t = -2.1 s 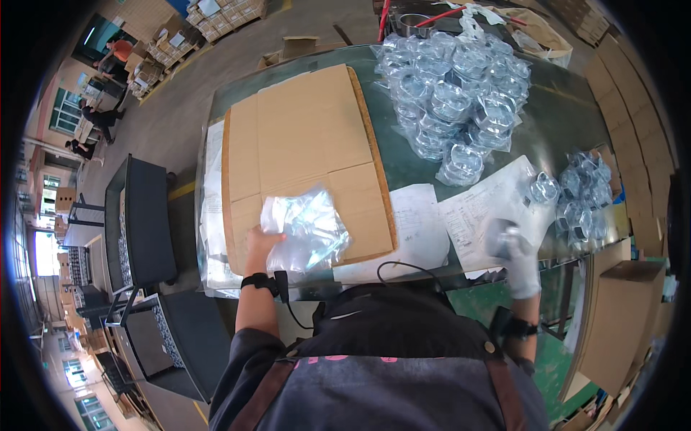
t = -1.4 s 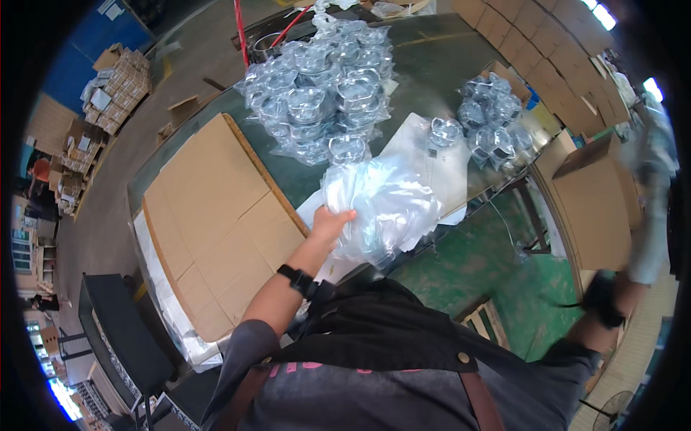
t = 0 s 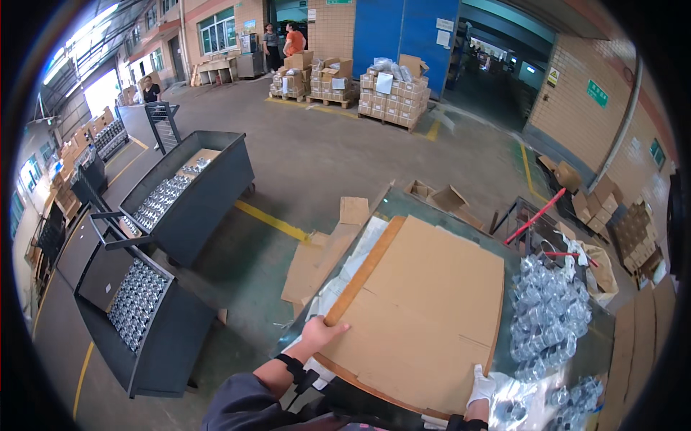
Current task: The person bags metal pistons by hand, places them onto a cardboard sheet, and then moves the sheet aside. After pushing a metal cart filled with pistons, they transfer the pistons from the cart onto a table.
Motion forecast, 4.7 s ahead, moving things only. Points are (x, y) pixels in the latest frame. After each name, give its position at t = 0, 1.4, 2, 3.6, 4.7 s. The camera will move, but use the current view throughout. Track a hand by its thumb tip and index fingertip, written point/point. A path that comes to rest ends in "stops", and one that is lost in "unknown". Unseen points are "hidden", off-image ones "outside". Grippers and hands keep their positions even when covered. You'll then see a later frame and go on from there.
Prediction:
large cardboard sheet: (421, 312) outside (379, 414) stops
left hand: (351, 329)/(330, 327) (338, 416)/(332, 404) (315, 402)/(305, 401) unknown
right hand: (478, 370)/(479, 376) outside (431, 407)/(423, 412) (152, 373)/(157, 370) (100, 346)/(104, 346)

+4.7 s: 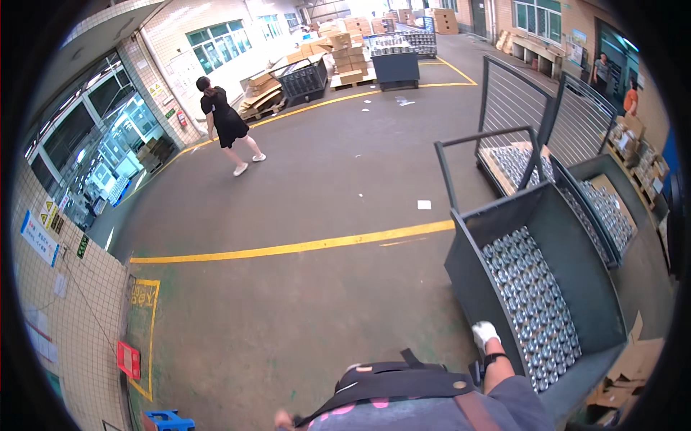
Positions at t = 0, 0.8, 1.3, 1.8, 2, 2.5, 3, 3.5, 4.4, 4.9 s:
gray metal cart of pistons: (534, 296) (545, 279) (535, 288) (517, 302) (515, 309) (506, 359) (508, 396) (524, 416) outside outside
left hand: (281, 399)/(279, 397) (312, 180)/(312, 179) (332, 186)/(332, 188) (337, 201)/(337, 203) (346, 212)/(346, 215) (414, 199)/(417, 207) (411, 278)/(418, 264) (414, 331)/(417, 325) (414, 390)/(408, 373) (409, 393)/(395, 375)
right hand: (467, 332)/(468, 332) (459, 150)/(473, 161) (438, 165)/(437, 167) (396, 210)/(400, 220) (373, 243)/(381, 251) (331, 366)/(336, 367) outside outside outside unknown

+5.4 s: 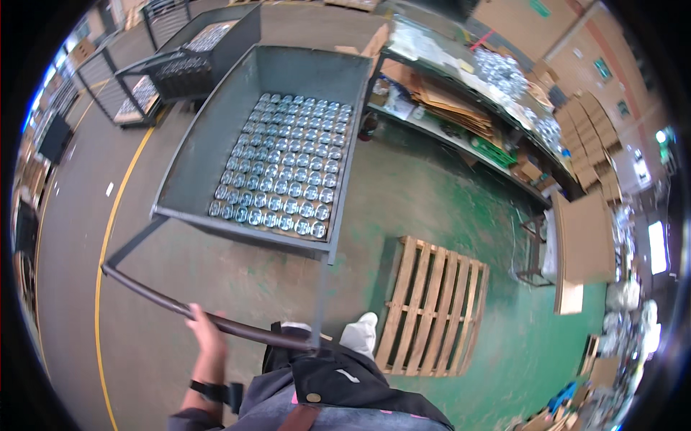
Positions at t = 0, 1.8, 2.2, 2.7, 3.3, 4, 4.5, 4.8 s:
gray metal cart of pistons: (275, 156) (274, 137) stops
white work glove: hidden hidden (553, 124) (552, 135) (540, 96) (463, 74) (420, 49) (403, 47)
left hand: (190, 304)/(194, 312) (444, 95)/(440, 97) (471, 84)/(465, 83) (485, 104)/(479, 103) (521, 98)/(514, 89) (468, 73)/(464, 73) (413, 42)/(411, 43) (397, 32)/(394, 29)
right hand: (426, 380)/(429, 378) (490, 174)/(488, 178) (564, 154)/(564, 160) (553, 143)/(552, 146) (534, 99)/(533, 99) (453, 57)/(447, 55) (423, 32)/(402, 29) (398, 32)/(384, 24)

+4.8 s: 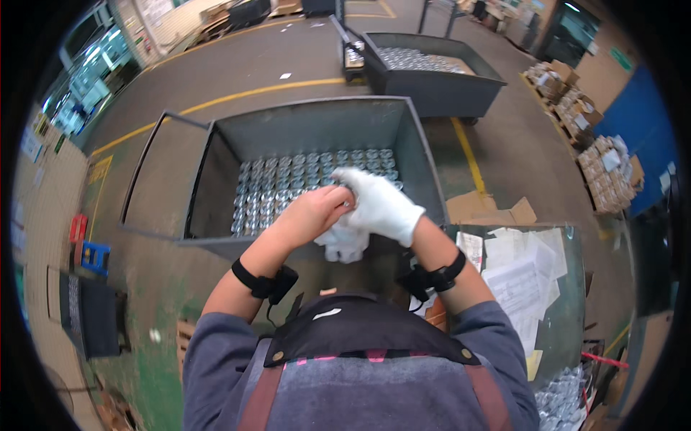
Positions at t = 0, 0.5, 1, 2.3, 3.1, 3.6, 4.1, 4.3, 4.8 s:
white work glove: (343, 237) (336, 219) (328, 224) (286, 247) (306, 256) (257, 241) hidden hidden hidden
left hand: (347, 208)/(348, 200) (338, 228)/(338, 214) (331, 230)/(343, 225) (285, 234)/(287, 227) (291, 243)/(294, 244) (272, 230)/(262, 235) (315, 223)/(302, 212) (338, 220)/(333, 221) (379, 240)/(382, 239)
right hand: (344, 209)/(338, 177) (339, 212)/(344, 213) (328, 232)/(333, 229) (291, 277)/(292, 274) (266, 265)/(272, 262) (260, 270)/(266, 272) (372, 204)/(375, 207) (410, 219)/(410, 221) (401, 242)/(397, 240)

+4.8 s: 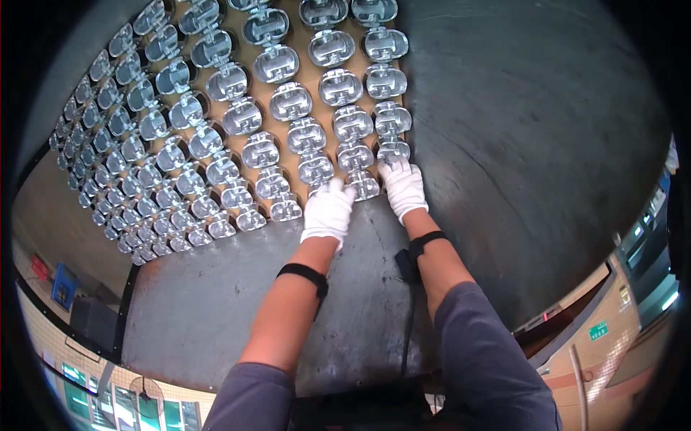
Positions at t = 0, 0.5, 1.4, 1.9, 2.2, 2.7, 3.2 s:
pair of metal pistons: (395, 164) (392, 169) outside (508, 366) (558, 320) (572, 327) (572, 327)
pair of metal pistons: (358, 172) (356, 173) (147, 352) outside outside (549, 347) (554, 377)
left hand: (342, 204)/(348, 191) (362, 184)/(363, 177) (160, 332)/(139, 317) outside outside (543, 335)/(545, 330) (502, 397)/(509, 387)
right hand: (387, 175)/(379, 164) (379, 174)/(383, 166) outside (506, 370)/(509, 364) (565, 324)/(564, 318) (555, 356)/(560, 350) (502, 404)/(499, 399)

